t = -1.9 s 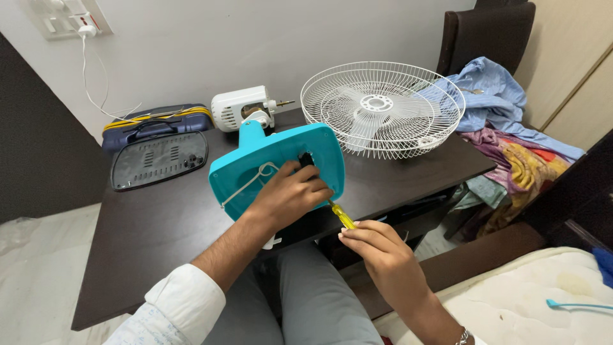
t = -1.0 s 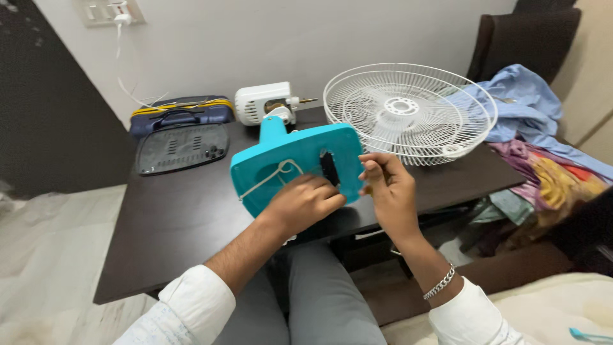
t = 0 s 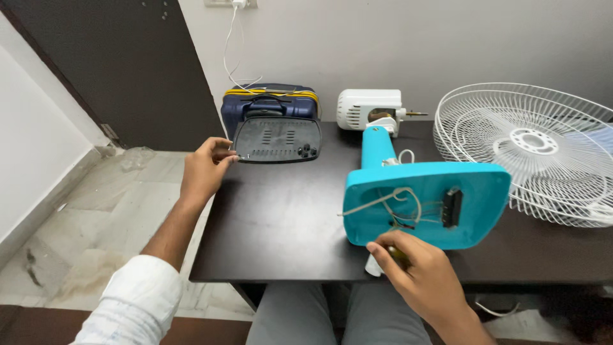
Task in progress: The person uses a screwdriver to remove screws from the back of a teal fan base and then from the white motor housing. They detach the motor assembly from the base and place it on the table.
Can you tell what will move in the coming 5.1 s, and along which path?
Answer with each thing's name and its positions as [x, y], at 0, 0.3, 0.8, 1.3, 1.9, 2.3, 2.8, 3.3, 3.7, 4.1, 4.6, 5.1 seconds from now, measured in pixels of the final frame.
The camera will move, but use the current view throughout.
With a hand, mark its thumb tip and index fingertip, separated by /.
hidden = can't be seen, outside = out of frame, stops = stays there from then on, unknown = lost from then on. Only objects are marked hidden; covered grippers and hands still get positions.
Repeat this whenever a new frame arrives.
yellow-handled screwdriver: [398, 256] [404, 248] [479, 246] [480, 236] [482, 237] [485, 234] [500, 242] [449, 264] [469, 263] [445, 265] [375, 284] [538, 220]
teal fan stand with white motor: [388, 171] [388, 171] [388, 171] [388, 171] [394, 168] [397, 169] [404, 170] [410, 171] [404, 169] [399, 171] [399, 171] [386, 169]
black switch block with white buttons: [451, 208] [451, 208] [451, 208] [456, 212] [452, 210] [456, 214] [469, 224] [418, 243] [437, 244] [411, 247] [339, 254] [327, 255]
white cylindrical capacitor: [374, 265] [374, 265] [374, 265] [374, 265] [374, 256] [372, 250] hidden hidden hidden hidden [315, 253] [303, 224]
left hand: [233, 156]/[228, 145] [242, 154]/[239, 144] [262, 149]/[260, 146] [404, 243]/[402, 224] [392, 263]/[392, 223] [389, 256]/[393, 220] [391, 254]/[400, 220] [375, 258]/[382, 200] [401, 235]/[397, 189] [372, 263]/[385, 238] [347, 275]/[341, 240] [311, 260]/[320, 255]
right hand: [372, 250]/[377, 246] [379, 241]/[384, 239] [445, 230]/[457, 224] [442, 227]/[474, 209] [448, 225]/[462, 213] [460, 223]/[463, 214] [476, 233]/[477, 225] [434, 260]/[426, 240] [454, 259]/[448, 244] [426, 260]/[425, 248] [356, 280]/[353, 263] [482, 219]/[526, 195]

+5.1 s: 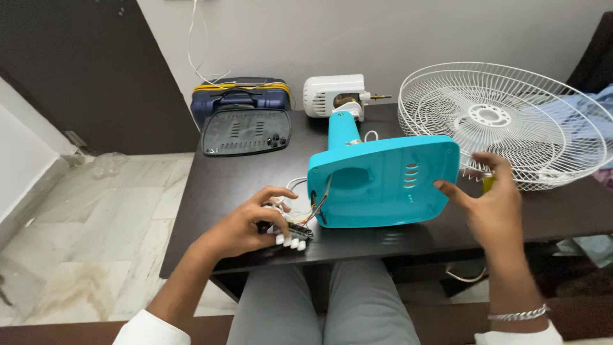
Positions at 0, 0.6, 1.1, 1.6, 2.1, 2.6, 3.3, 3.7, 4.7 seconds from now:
yellow-handled screwdriver: [488, 182] [457, 196] [440, 206] [370, 232] [359, 219] [369, 201] [319, 180] [330, 184] [364, 108]
teal fan stand with white motor: [349, 149] [349, 149] [337, 151] [301, 150] [281, 156] [280, 152] [273, 157] [270, 162] [274, 155]
black switch block with white buttons: [295, 236] [322, 254] [298, 246] [238, 231] [215, 207] stops
white cylindrical capacitor: [273, 210] [286, 216] [283, 226] [225, 196] hidden hidden hidden hidden hidden
bundled white power cord with plug: [370, 136] [370, 136] [370, 136] [370, 136] [370, 136] [350, 201] [298, 183] stops
left hand: [282, 243]/[288, 237] [288, 228]/[293, 199] [298, 248]/[286, 222] [232, 216]/[228, 185] [206, 150]/[226, 156] [189, 136]/[223, 152] [184, 134]/[221, 147] [182, 131]/[217, 147] [208, 119]/[230, 150]
right hand: [439, 187]/[477, 160] [422, 195]/[432, 173] [409, 203]/[416, 191] [345, 242]/[349, 208] [331, 236]/[331, 205] [346, 215]/[361, 186] [307, 203]/[317, 169] [315, 197]/[320, 176] [345, 112]/[346, 97]

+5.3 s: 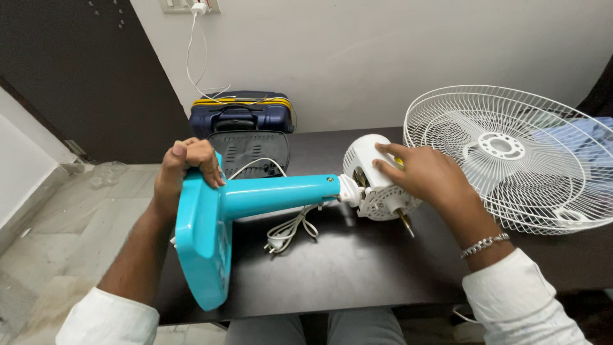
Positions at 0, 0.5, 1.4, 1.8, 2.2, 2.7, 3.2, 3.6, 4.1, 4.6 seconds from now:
yellow-handled screwdriver: [398, 161] [413, 183] [439, 218] [452, 211] [443, 191] [437, 196] [477, 211] [452, 228] [426, 205] hidden
teal fan stand with white motor: [271, 196] [273, 197] [264, 196] [260, 192] [252, 194] [248, 192] [251, 188] [252, 185] [248, 194] [249, 194]
left hand: [175, 143]/[210, 186] [198, 147]/[204, 158] [329, 214]/[339, 183] [325, 214]/[338, 187] [326, 223]/[353, 154] [381, 246]/[397, 164] [380, 243]/[384, 165] [383, 238]/[381, 163] [387, 234]/[380, 162] [387, 233]/[380, 162]
right hand: [375, 163]/[379, 146] [387, 184]/[395, 163] [410, 223]/[418, 184] [425, 207]/[421, 186] [417, 179]/[408, 173] [413, 183]/[406, 173] [466, 189]/[461, 203] [543, 242]/[506, 261] [478, 224]/[460, 241] [473, 230]/[455, 243]

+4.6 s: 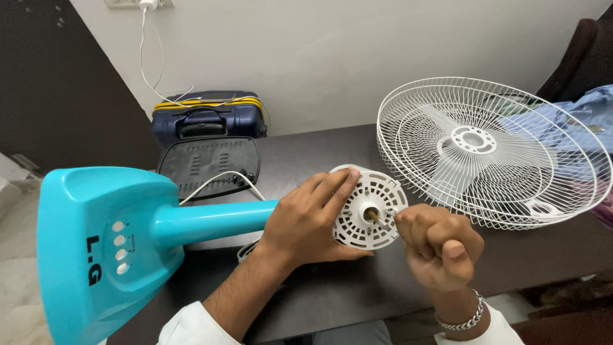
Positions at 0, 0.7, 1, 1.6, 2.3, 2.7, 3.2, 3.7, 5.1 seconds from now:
yellow-handled screwdriver: hidden hidden hidden [453, 300] [419, 270] [438, 296] [444, 303] [430, 292] [414, 263]
left hand: [368, 247]/[354, 172] [368, 256]/[356, 176] [366, 261]/[358, 183] [368, 261]/[358, 185] [369, 257]/[360, 184] [368, 256]/[362, 186] [371, 262]/[363, 188] [370, 263]/[363, 193] [371, 256]/[364, 190]
right hand: [457, 244]/[439, 254] [470, 275]/[453, 273] [476, 288]/[453, 282] [433, 300]/[434, 293] [423, 291]/[423, 260] [413, 297]/[427, 287] [427, 292]/[437, 293] [408, 282]/[428, 286] [394, 290]/[416, 270]

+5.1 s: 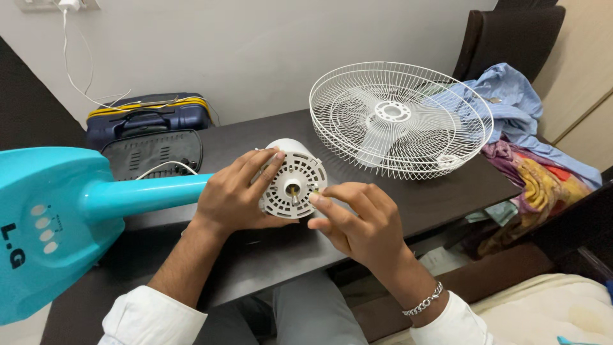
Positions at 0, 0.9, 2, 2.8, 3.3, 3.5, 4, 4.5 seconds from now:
yellow-handled screwdriver: [317, 196] [322, 208] [328, 206] [318, 215] [324, 213] [318, 208] [322, 209] [324, 200]
right hand: [308, 222]/[314, 197] [306, 237]/[307, 209] [317, 217]/[331, 197] [304, 244]/[305, 241] [313, 234]/[316, 222] [313, 225]/[317, 214] [308, 238]/[314, 219] [326, 215]/[326, 206]

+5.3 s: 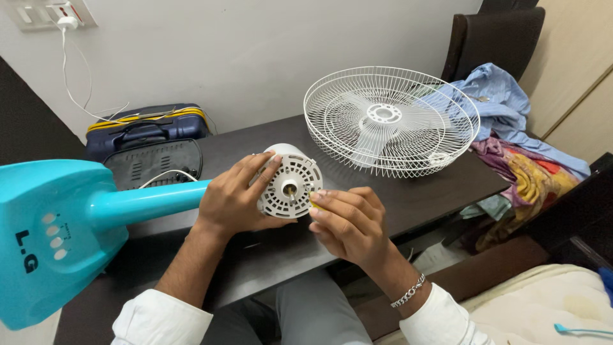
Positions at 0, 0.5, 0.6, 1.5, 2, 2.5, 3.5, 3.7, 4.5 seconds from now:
yellow-handled screwdriver: [315, 203] [314, 199] [313, 204] [311, 207] [314, 201] [324, 207] [328, 194] [328, 190] [321, 194]
right hand: [308, 225]/[315, 211] [313, 217]/[309, 208] [310, 220]/[309, 212] [294, 231]/[300, 221] [299, 227]/[312, 210] [330, 211]/[327, 212] [304, 191]/[307, 181] [304, 191]/[310, 181] [305, 195]/[306, 186]

